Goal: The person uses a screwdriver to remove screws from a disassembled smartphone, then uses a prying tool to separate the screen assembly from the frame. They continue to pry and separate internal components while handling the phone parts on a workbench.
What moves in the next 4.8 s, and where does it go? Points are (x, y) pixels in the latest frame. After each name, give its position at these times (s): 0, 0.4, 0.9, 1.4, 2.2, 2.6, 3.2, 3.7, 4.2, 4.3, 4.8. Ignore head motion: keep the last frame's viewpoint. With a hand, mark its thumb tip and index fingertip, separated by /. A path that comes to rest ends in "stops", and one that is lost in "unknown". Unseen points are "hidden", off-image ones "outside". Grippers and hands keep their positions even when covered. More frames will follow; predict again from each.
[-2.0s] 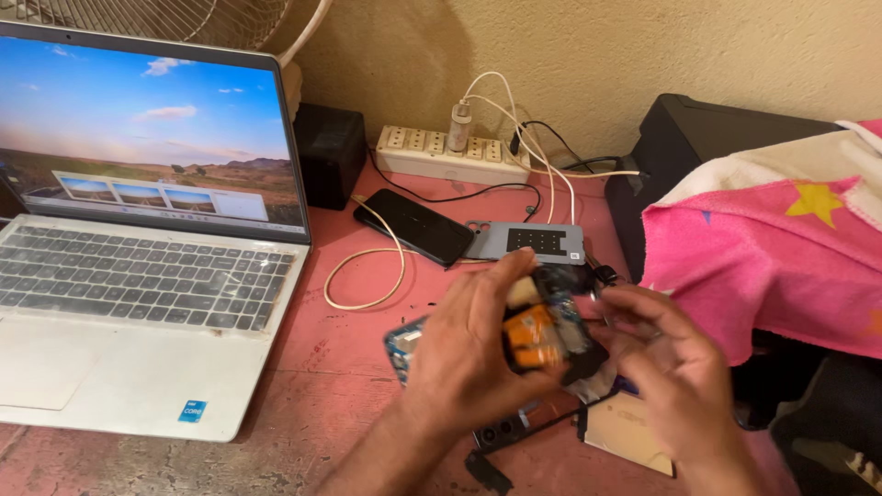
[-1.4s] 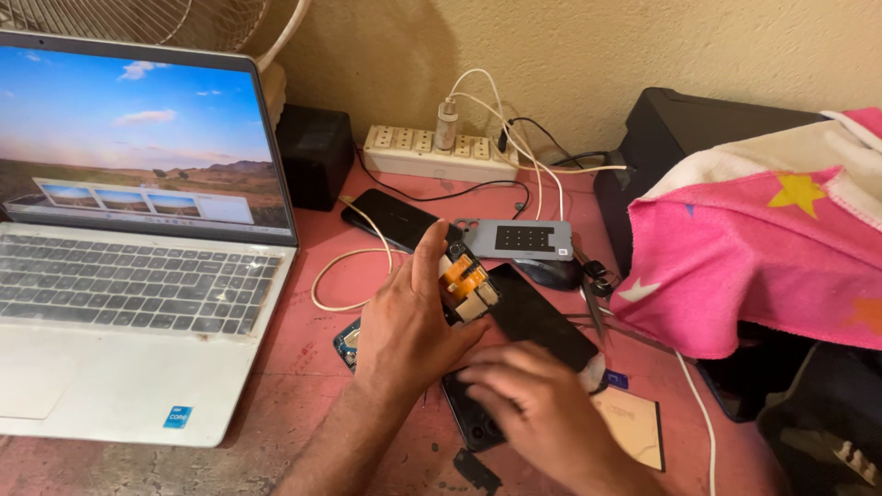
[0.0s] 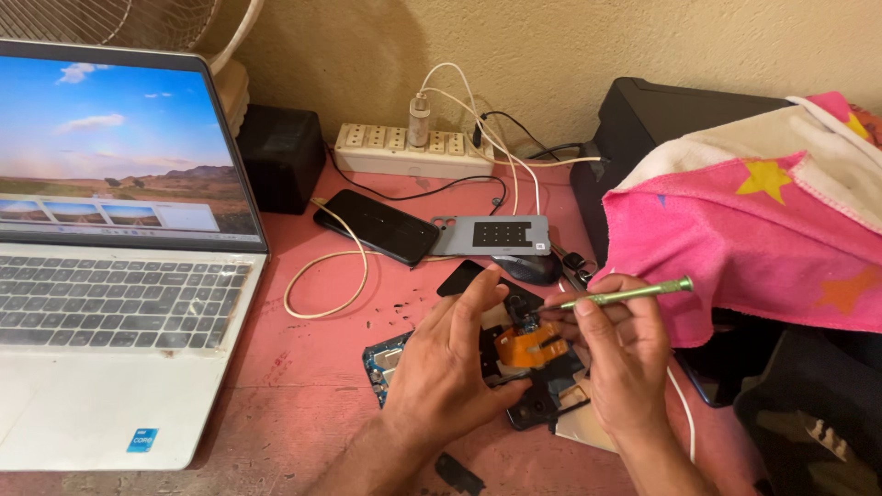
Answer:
black phone chassis with silver plate: (469, 351) (466, 348) (467, 349) (462, 340) (476, 333) (462, 346) (393, 409) (396, 423) (450, 406) (451, 417) (396, 405)
phone screen with orange flex cable: hidden hidden hidden hidden (499, 349) (500, 328) (588, 384) (589, 393) (574, 356) (568, 361) (581, 379)
green precision screwdriver: (620, 295) (648, 307) (600, 295) (608, 297) (526, 341) (558, 339) (616, 364) (627, 365) (570, 379) (548, 377) (598, 385)
small blue circuit board: (524, 311) (538, 335) (540, 346) (528, 328) (595, 481) stops
left hand: (521, 388)/(489, 266) (538, 380)/(503, 280) (533, 392)/(515, 297) (519, 378)/(505, 327) (473, 309)/(425, 226) (471, 298)/(454, 238) (452, 346)/(474, 335) (461, 390)/(491, 348) (495, 359)/(487, 325) (499, 381)/(495, 342) (465, 337)/(502, 301)
right hand: (586, 304)/(588, 292) (599, 307)/(606, 297) (590, 298)/(583, 296) (608, 299)/(592, 297) (493, 417)/(490, 310) (523, 390)/(510, 315) (639, 400)/(579, 388) (649, 409)/(579, 373) (553, 361)/(550, 319) (532, 361)/(528, 320) (555, 352)/(562, 320)

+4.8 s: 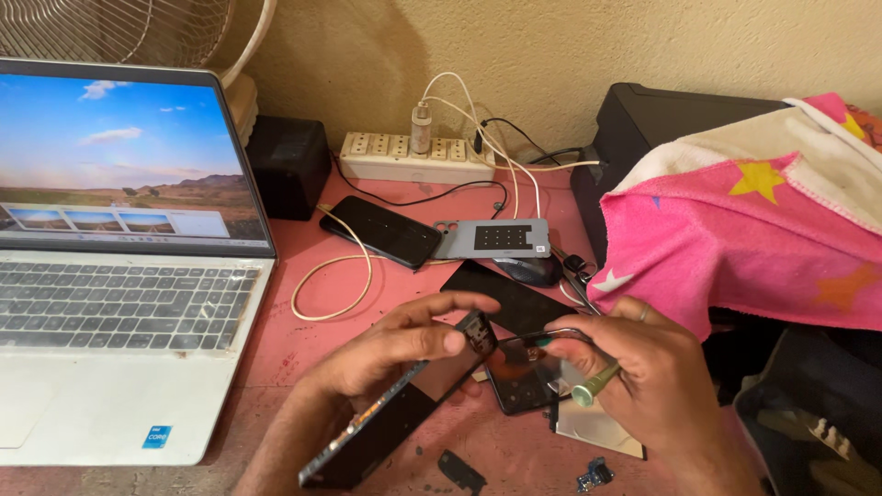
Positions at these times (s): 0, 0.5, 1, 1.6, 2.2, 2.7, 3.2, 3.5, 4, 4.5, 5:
black phone chassis with silver plate: (400, 402) (371, 342) (429, 378) (485, 416) (483, 422) (469, 423) (452, 391) (461, 397) (469, 412) (457, 411) (477, 407)
phone screen with orange flex cable: (572, 372) (636, 362) (574, 400) (572, 430) stops
green precision screwdriver: (597, 383) (713, 311) (579, 310) (590, 370) (550, 389) (553, 382) (577, 336) (617, 315) (555, 363) (592, 336) (582, 323)
left hand: (465, 336)/(502, 302) (348, 253)/(432, 234) (391, 276)/(500, 270) (488, 328)/(552, 366) (503, 325)/(552, 369) (511, 331)/(536, 377) (438, 287)/(528, 292) (443, 296)/(535, 301) (468, 315)/(543, 316) (465, 309)/(544, 302) (462, 293)/(528, 307)
right hand: (554, 351)/(560, 320) (645, 293)/(633, 293) (567, 314)/(579, 282) (548, 315)/(552, 305) (549, 325)/(555, 314) (546, 337)/(547, 327) (574, 335)/(576, 324) (579, 313)/(571, 304) (540, 351)/(554, 331) (551, 344)/(543, 337) (558, 316)/(559, 344)

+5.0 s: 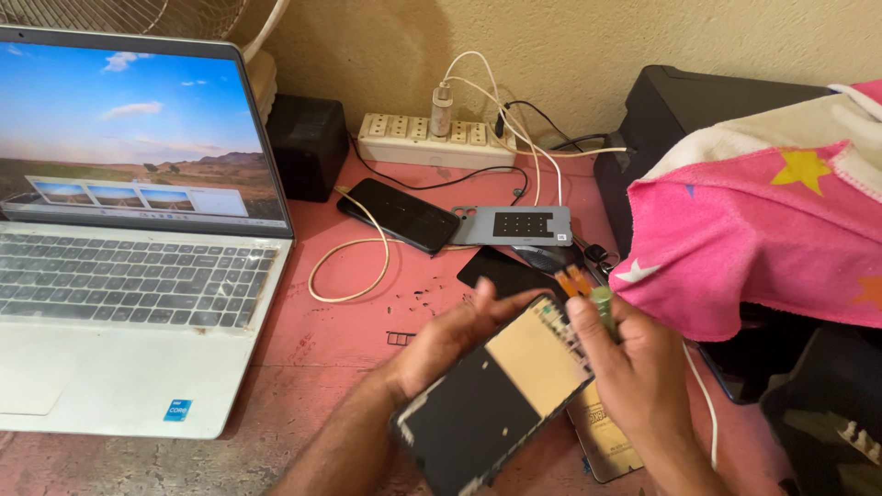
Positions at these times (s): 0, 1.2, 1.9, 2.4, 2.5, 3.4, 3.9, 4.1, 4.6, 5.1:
black phone chassis with silver plate: (493, 393) (548, 392) (550, 407) (542, 403) (540, 403) (503, 344) (488, 315) (481, 302) (498, 285) (503, 260)
green precision screwdriver: (604, 311) (562, 318) (563, 331) (662, 302) (664, 305) (611, 319) (602, 309) (599, 313) (607, 304) (610, 310)
left hand: (481, 278)/(548, 295) (523, 357)/(551, 283) (520, 367)/(555, 300) (510, 362)/(555, 308) (509, 360)/(551, 309) (458, 287)/(470, 257) (459, 272)/(458, 256) (444, 259)/(444, 242) (428, 246)/(394, 221) (583, 480)/(609, 413)
right hand: (579, 304)/(579, 333) (553, 293)/(564, 280) (558, 301)/(567, 291) (621, 284)/(610, 320) (617, 283)/(602, 319) (574, 344)/(562, 345) (577, 358)/(546, 321) (589, 360)/(546, 322) (569, 315)/(555, 296) (579, 310)/(568, 287)

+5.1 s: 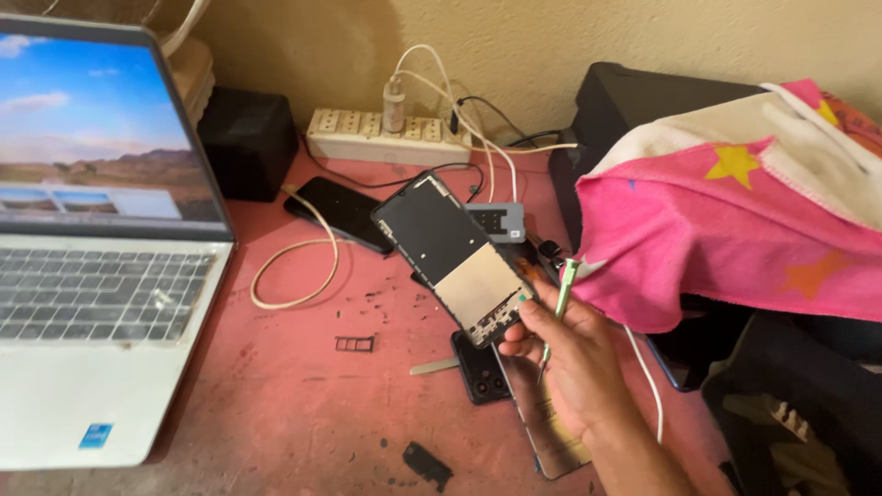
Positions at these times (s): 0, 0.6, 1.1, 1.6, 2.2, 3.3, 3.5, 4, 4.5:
black phone chassis with silver plate: (455, 259) (462, 235) (436, 244) (440, 244) (456, 259) (464, 269) (455, 247) (442, 225) (441, 224)
green precision screwdriver: (560, 306) (564, 301) (532, 307) (541, 303) (552, 315) (544, 317) (541, 317) (538, 315) (566, 303)
left hand: (524, 478)/(546, 411) (455, 366)/(420, 283) (419, 292)/(432, 289) (432, 311)/(433, 272) (463, 337)/(463, 297) (449, 316)/(463, 289) (428, 300)/(448, 260) (432, 303)/(438, 249) (432, 302)/(436, 251)
right hand: (529, 307)/(519, 284) (529, 308)/(522, 274) (499, 322)/(492, 293) (509, 317)/(505, 287) (508, 320)/(505, 294) (504, 326)/(503, 319) (503, 323)/(504, 309) (499, 326)/(498, 309) (530, 309)/(528, 295)

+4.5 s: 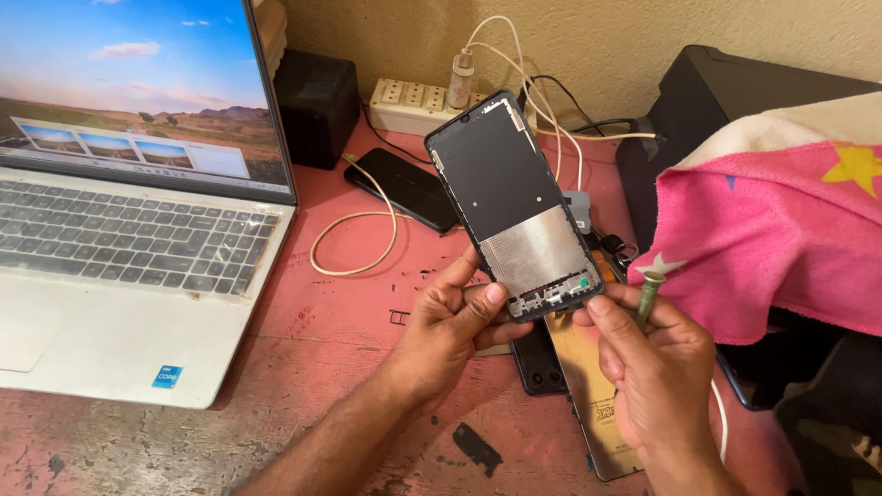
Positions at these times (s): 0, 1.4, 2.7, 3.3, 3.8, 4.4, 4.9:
black phone chassis with silver plate: (514, 207) (570, 305) (563, 326) (543, 324) (558, 321) (572, 328) (535, 342)
green precision screwdriver: (645, 303) (736, 291) (673, 382) (652, 388) (672, 377) (702, 393) (619, 394)
left hand: (500, 287)/(504, 235) (479, 325)/(515, 288) (523, 316)/(516, 274) (484, 299)/(506, 272) (504, 303)/(516, 274) (506, 299)/(505, 273) (473, 273)/(481, 267)
right hand: (603, 306)/(600, 290) (686, 282)/(686, 277) (600, 337)/(621, 317) (582, 342)/(602, 322) (599, 338)/(618, 319) (613, 350)/(636, 329) (545, 353)/(563, 339)

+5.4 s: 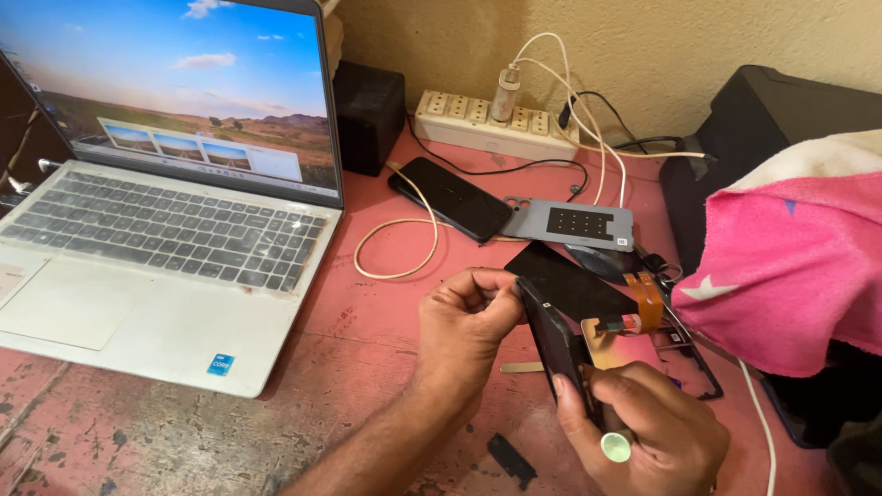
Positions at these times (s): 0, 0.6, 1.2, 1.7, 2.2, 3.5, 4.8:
black phone chassis with silver plate: (558, 351) (557, 357) (596, 367) (585, 373) (577, 382) (585, 381) (594, 383)
green precision screwdriver: (616, 442) (594, 452) (699, 373) (686, 381) (684, 371) (673, 400) (691, 405)
left hand: (521, 286)/(523, 284) (522, 298)/(513, 300) (512, 291)/(516, 307) (539, 296)/(549, 283) (541, 306)/(541, 312) (546, 319)/(551, 326) (552, 327)/(562, 323)
right hand: (564, 378)/(580, 371) (560, 374)/(573, 364) (611, 346)/(612, 353) (598, 357)/(603, 362) (598, 361)/(595, 360) (594, 373)/(630, 410) (600, 373)/(641, 411)

